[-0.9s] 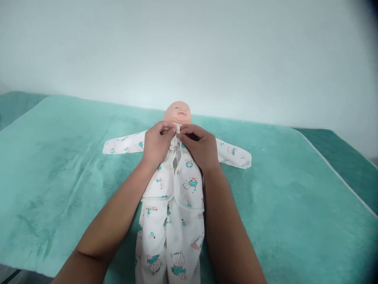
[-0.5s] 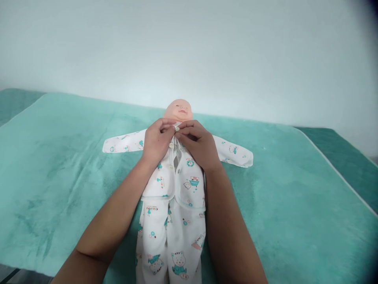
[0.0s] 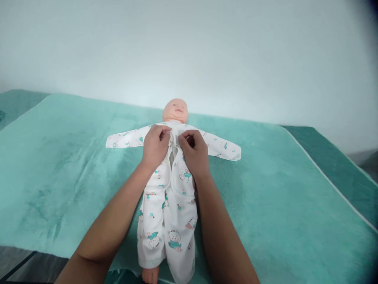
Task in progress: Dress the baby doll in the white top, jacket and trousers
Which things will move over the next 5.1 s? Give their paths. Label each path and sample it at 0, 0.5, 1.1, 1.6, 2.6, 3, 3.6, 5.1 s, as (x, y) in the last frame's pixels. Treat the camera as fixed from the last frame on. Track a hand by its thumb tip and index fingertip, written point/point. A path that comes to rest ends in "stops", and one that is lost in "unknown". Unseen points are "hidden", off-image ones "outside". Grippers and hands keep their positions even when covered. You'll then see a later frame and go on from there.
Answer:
left hand: (167, 132)/(172, 130) (170, 140)/(170, 144) (176, 143)/(176, 144) (175, 143)/(176, 140) (174, 149)/(174, 140) (171, 152)/(171, 146) (172, 149)/(172, 145) (176, 164)/(172, 167)
right hand: (181, 137)/(182, 138) (178, 150)/(181, 151) (179, 145)/(180, 147) (175, 151)/(176, 146) (174, 152)/(177, 144) (180, 148)/(180, 145) (180, 146)/(178, 145) (175, 163)/(179, 169)

